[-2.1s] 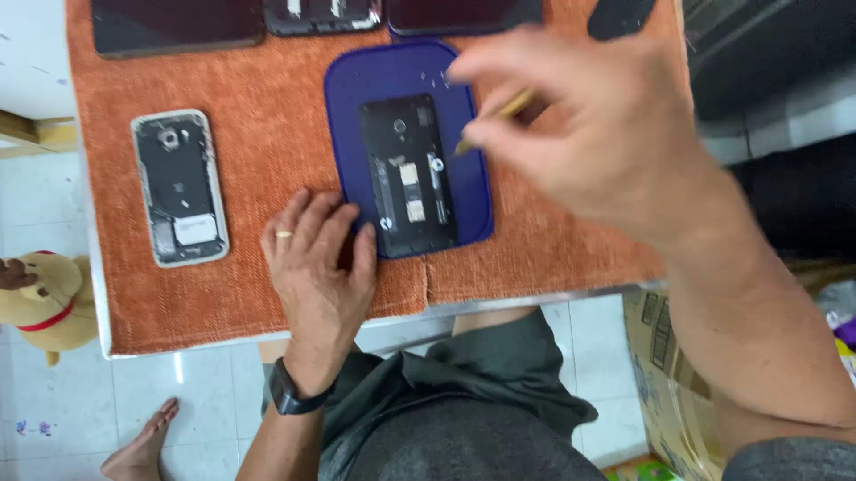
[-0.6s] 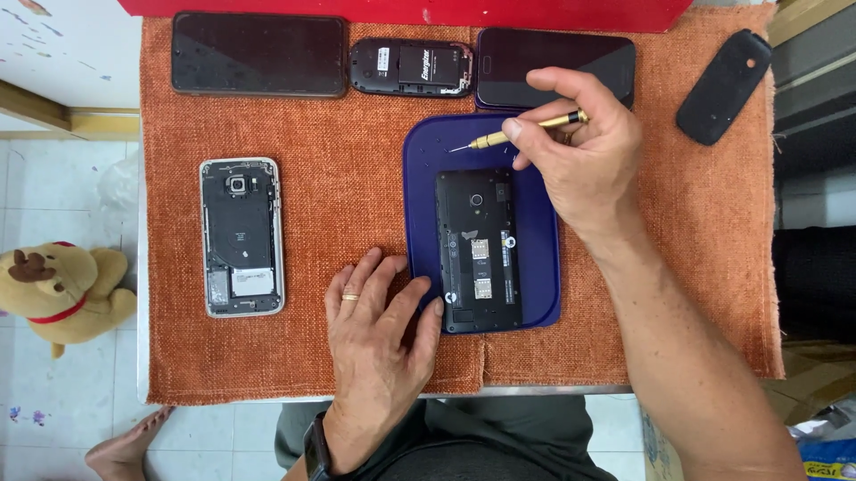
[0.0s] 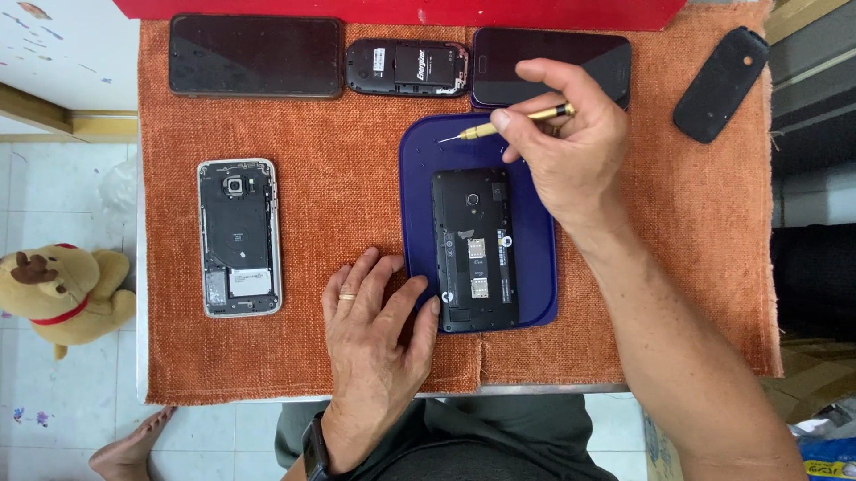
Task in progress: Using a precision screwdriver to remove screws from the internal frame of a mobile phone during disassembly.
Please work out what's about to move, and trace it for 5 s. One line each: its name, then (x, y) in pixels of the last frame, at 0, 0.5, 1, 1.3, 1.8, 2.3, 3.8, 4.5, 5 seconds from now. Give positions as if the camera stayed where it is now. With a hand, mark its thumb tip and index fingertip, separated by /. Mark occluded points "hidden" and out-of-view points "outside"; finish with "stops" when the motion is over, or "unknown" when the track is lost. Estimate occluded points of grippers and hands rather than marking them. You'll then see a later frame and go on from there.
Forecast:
gold precision screwdriver: (511, 123) (511, 123) (522, 145) (526, 150) (532, 149) (548, 140) (572, 136) (597, 123) (570, 141)
left hand: (436, 300)/(425, 282) (435, 300)/(425, 282) (436, 300)/(425, 282) (434, 299)/(425, 281) (434, 298)/(425, 282) (429, 297)/(423, 281) (424, 297)/(412, 271) (422, 292)/(413, 269) (424, 293)/(418, 276)
right hand: (495, 111)/(518, 70) (496, 115)/(518, 67) (525, 138)/(538, 68) (526, 141)/(541, 74) (528, 133)/(544, 73) (552, 113)/(573, 68) (579, 104)/(602, 52) (601, 92)/(623, 41) (560, 109)/(577, 65)

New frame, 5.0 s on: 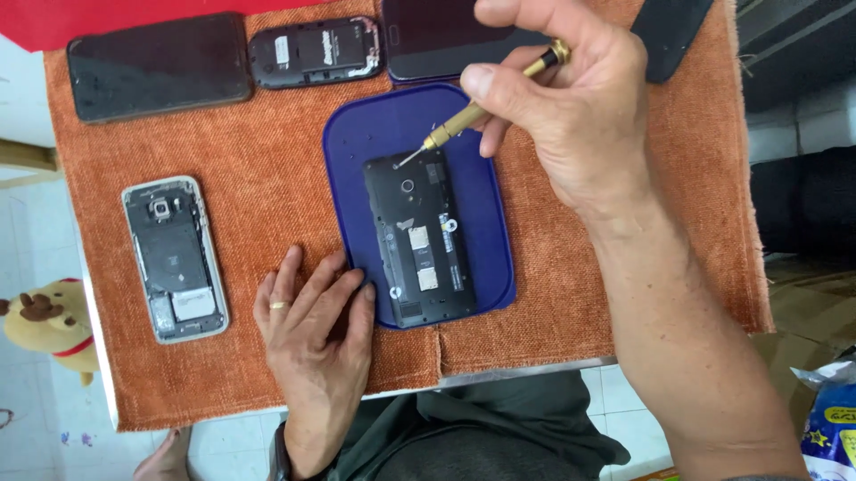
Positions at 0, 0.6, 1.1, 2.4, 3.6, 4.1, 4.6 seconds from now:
gold precision screwdriver: (483, 107) (433, 166) (428, 172) (421, 180) (410, 195) (443, 169) (444, 160)
right hand: (461, 73)/(474, 17) (405, 152)/(402, 106) (398, 159)/(398, 114) (401, 171)/(388, 123) (395, 188)/(374, 142) (428, 155)/(432, 121) (425, 148)/(441, 125)

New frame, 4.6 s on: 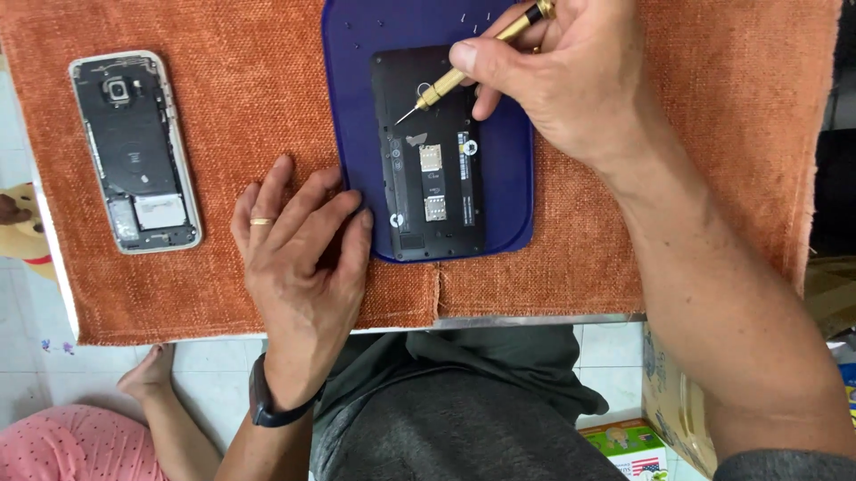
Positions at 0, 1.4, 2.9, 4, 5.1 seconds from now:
gold precision screwdriver: (473, 64) (478, 64) (530, 15) (502, 56) outside
left hand: (367, 214)/(362, 200) (372, 214)/(363, 195) (366, 215)/(363, 201) (366, 214)/(363, 200) (470, 207)/(395, 76)
right hand: (452, 46)/(476, 14) (454, 53)/outside outside (483, 30)/outside outside

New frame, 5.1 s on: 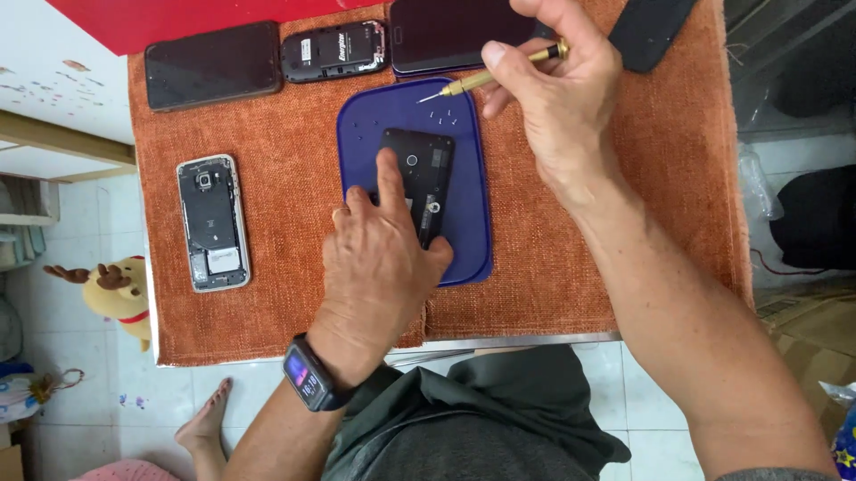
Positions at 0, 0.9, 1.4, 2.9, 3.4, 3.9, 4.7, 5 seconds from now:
gold precision screwdriver: (492, 73) (509, 58) (505, 66) (434, 184) (455, 112) (465, 109) (474, 155) (463, 173)
black smartphone with exposed SIM slots: (412, 200) (401, 228) (418, 227) (406, 212) stops
left hand: (446, 242)/(380, 151) (364, 256)/(442, 188) (390, 231)/(474, 227) (416, 296)/(381, 271) (417, 297)/(390, 278) (418, 299)/(395, 278) (418, 299)/(391, 273) (417, 297)/(389, 273)
right hand: (485, 48)/(504, 10) (506, 33)/outside (499, 40)/outside (413, 173)/(417, 116) (448, 111)/(471, 29) (456, 91)/(481, 26) (460, 113)/(447, 81) (447, 127)/(427, 108)

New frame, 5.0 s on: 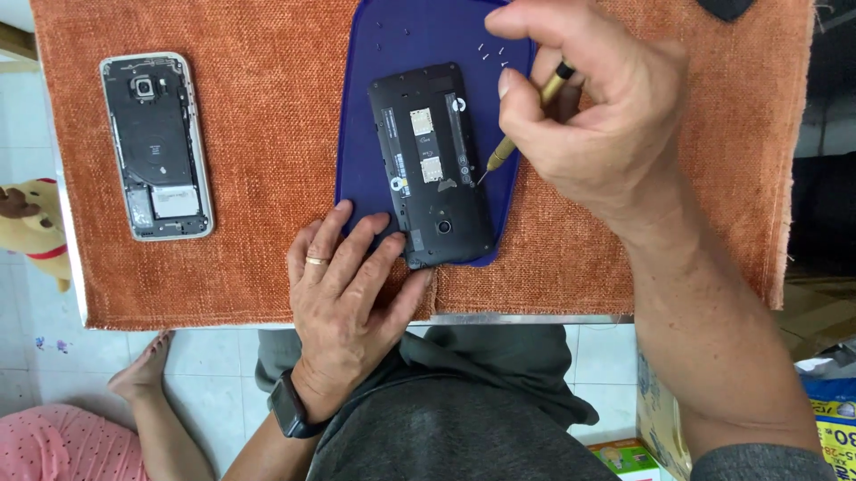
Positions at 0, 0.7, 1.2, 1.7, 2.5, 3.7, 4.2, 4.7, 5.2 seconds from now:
gold precision screwdriver: (524, 126) (510, 143) (518, 163) (503, 150) (487, 159) (489, 172) (501, 153) (488, 171) (495, 162)
right hand: (511, 59)/(498, 27) (485, 73)/(474, 56) (451, 142)/(449, 102) (464, 121)/(450, 104) (468, 144)/(433, 124) (497, 152)/(431, 126) (470, 129)/(460, 96) (489, 146)/(429, 130) (462, 137)/(436, 116)

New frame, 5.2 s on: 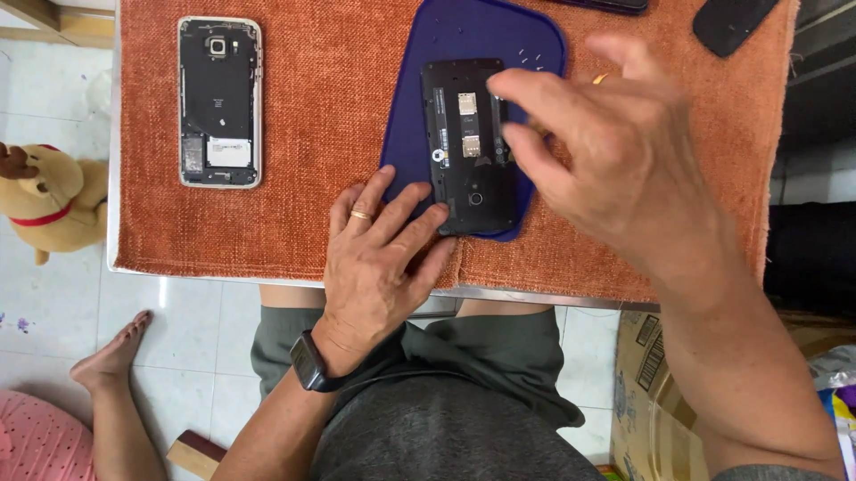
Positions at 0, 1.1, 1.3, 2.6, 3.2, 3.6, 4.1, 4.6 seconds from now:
gold precision screwdriver: (543, 131) (519, 144) (520, 143) (534, 140) (546, 139) (543, 144) (545, 145) (536, 136)
right hand: (514, 110)/(502, 84) (521, 114)/(509, 89) (531, 137)/(501, 97) (516, 139)/(498, 92) (547, 124)/(508, 68) (537, 113)/(517, 87) (513, 115)/(539, 106) (532, 121)/(500, 109)

